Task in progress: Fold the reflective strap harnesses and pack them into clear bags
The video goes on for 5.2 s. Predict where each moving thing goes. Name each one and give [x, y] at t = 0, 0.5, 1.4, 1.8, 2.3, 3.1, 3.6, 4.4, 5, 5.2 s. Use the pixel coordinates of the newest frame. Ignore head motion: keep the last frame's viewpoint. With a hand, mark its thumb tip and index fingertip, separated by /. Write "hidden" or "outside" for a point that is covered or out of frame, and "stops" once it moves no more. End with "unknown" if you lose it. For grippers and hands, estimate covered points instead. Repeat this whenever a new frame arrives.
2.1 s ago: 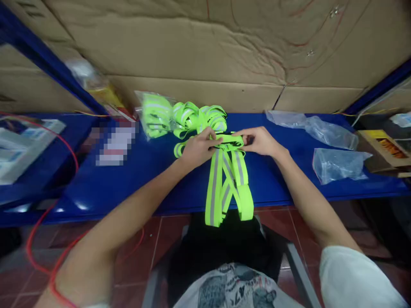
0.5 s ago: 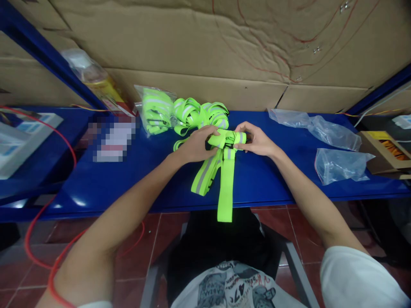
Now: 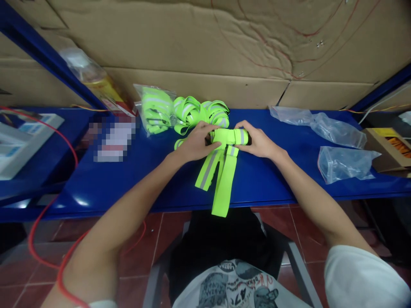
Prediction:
neon green reflective strap harness: [225, 151] [225, 148] [225, 145] [226, 142] [228, 141] [231, 141] [231, 145] [232, 142] [231, 132] [230, 129]
left hand: [220, 144]/[221, 130] [218, 140]/[220, 127] [217, 142]/[214, 134] [218, 145]/[213, 133] [222, 144]/[216, 127] [225, 141]/[222, 132] [222, 156]/[221, 143] [223, 154]/[219, 129] [224, 137]/[218, 122] [224, 129]/[222, 128]
right hand: [236, 147]/[235, 132] [236, 142]/[237, 136] [228, 152]/[233, 119] [232, 151]/[233, 135] [237, 148]/[236, 135] [242, 136]/[243, 128] [241, 155]/[234, 137] [239, 154]/[233, 132] [238, 145]/[236, 125] [234, 146]/[236, 125]

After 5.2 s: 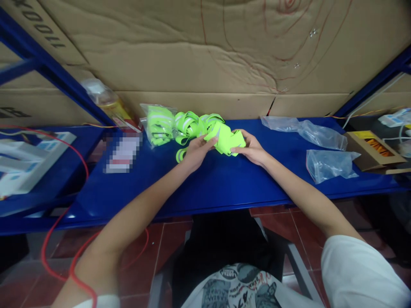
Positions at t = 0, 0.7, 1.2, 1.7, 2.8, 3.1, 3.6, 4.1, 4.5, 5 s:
neon green reflective strap harness: [225, 139] [220, 154] [219, 156] [221, 158] [220, 157] [218, 158] [218, 155] [215, 152] stops
clear zip bag: [280, 123] [280, 123] [285, 121] [246, 123] [228, 118] [225, 115] [220, 112] [214, 112] [213, 113] [212, 116]
left hand: [220, 140]/[219, 139] [216, 137]/[213, 142] [217, 141]/[216, 143] [221, 144]/[218, 145] [225, 145]/[215, 133] [222, 143]/[216, 144] [220, 142]/[210, 143] [216, 139]/[208, 138] [213, 136]/[209, 138] [213, 136]/[208, 139]
right hand: [230, 153]/[231, 135] [224, 156]/[225, 153] [262, 122]/[265, 120] [245, 133]/[239, 132] [234, 148]/[221, 130] [230, 156]/[216, 140] [231, 152]/[224, 135] [227, 152]/[225, 127] [220, 169]/[219, 132] [219, 174]/[214, 137]

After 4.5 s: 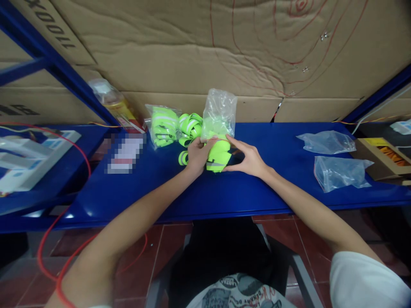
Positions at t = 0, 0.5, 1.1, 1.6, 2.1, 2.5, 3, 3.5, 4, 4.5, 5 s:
neon green reflective strap harness: [218, 154] [217, 153] [227, 139] [227, 141] [227, 142] [229, 140] [229, 140] [229, 141] [230, 142] [230, 141] [229, 137]
clear zip bag: [219, 115] [218, 117] [234, 119] [229, 123] [226, 126] [225, 128] [225, 129] [224, 129] [227, 133] stops
left hand: [217, 138]/[212, 140] [217, 137]/[212, 140] [210, 140]/[215, 134] [220, 141]/[212, 128] [220, 148]/[219, 133] [222, 147]/[222, 137] [226, 148]/[221, 142] [229, 150]/[221, 137] [229, 149]/[226, 135] [231, 154]/[229, 140] [227, 152]/[229, 145]
right hand: [223, 172]/[224, 134] [222, 178]/[218, 139] [228, 156]/[231, 129] [229, 158]/[228, 131] [230, 157]/[228, 134] [231, 150]/[232, 132] [232, 151]/[231, 133] [236, 140]/[234, 129] [236, 140]/[243, 139] [238, 140]/[251, 148] [238, 144]/[236, 139]

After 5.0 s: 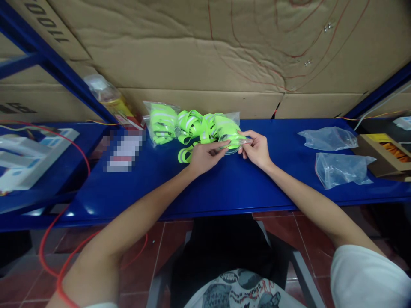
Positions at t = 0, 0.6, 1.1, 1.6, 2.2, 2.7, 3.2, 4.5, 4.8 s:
neon green reflective strap harness: [229, 134] [233, 135] stops
clear zip bag: [227, 131] [234, 133] [238, 134] stops
left hand: [227, 149]/[229, 142] [227, 152]/[226, 138] [227, 149]/[231, 140] [224, 150]/[231, 143] [223, 154]/[232, 145] [225, 152]/[234, 144] [223, 154]/[227, 152] stops
right hand: [238, 141]/[236, 136] [237, 146]/[236, 137] [241, 140]/[244, 136] [237, 143]/[231, 136] [244, 149]/[233, 138] [245, 147]/[244, 124] [238, 154]/[235, 149] [237, 150]/[235, 149] [235, 149]/[236, 153]

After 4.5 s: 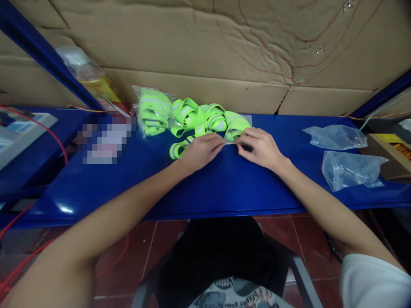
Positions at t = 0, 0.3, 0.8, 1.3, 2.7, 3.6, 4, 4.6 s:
neon green reflective strap harness: [236, 127] [237, 126] [237, 126] [237, 126] [243, 145] [230, 172] [231, 176] [231, 178]
clear zip bag: [237, 129] [237, 129] [237, 129] [238, 129] [246, 140] [230, 169] [230, 172] [231, 173]
left hand: [224, 145]/[227, 145] [227, 146]/[229, 145] [226, 145]/[226, 147] [226, 145]/[226, 146] [218, 138]/[230, 145] [227, 138]/[226, 141] [231, 141]/[227, 143] [231, 143]/[228, 145]
right hand: [238, 145]/[235, 145] [235, 144]/[236, 148] [234, 145]/[236, 148] [233, 145]/[233, 147] [266, 120]/[268, 119] [232, 142]/[233, 144] [230, 147]/[234, 147] [230, 147]/[233, 148]

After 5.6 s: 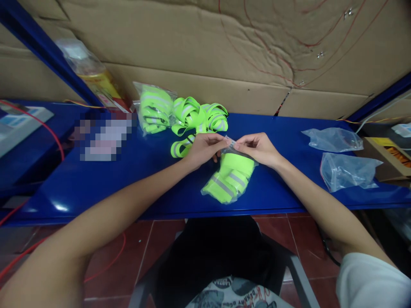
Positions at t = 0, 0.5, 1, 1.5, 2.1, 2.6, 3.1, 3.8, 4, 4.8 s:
neon green reflective strap harness: [230, 177] [229, 176] [229, 176] [229, 175] [229, 175] [226, 170] [224, 171] [223, 165] [230, 166] [240, 179]
clear zip bag: [231, 173] [230, 172] [230, 171] [229, 171] [229, 171] [227, 166] [224, 167] [223, 161] [230, 162] [236, 174]
left hand: [234, 144]/[230, 145] [232, 145]/[230, 147] [231, 143]/[227, 146] [231, 144]/[229, 145] [232, 145]/[229, 145] [225, 137]/[222, 138] [231, 143]/[227, 143] [226, 134]/[222, 135] [225, 137]/[221, 140] [229, 152]/[226, 154]
right hand: [231, 150]/[232, 148] [232, 148]/[233, 147] [232, 147]/[231, 147] [231, 149]/[232, 146] [230, 150]/[233, 147] [235, 141]/[236, 145] [233, 145]/[235, 147] [236, 141]/[238, 144] [239, 136]/[241, 139] [233, 145]/[235, 146]

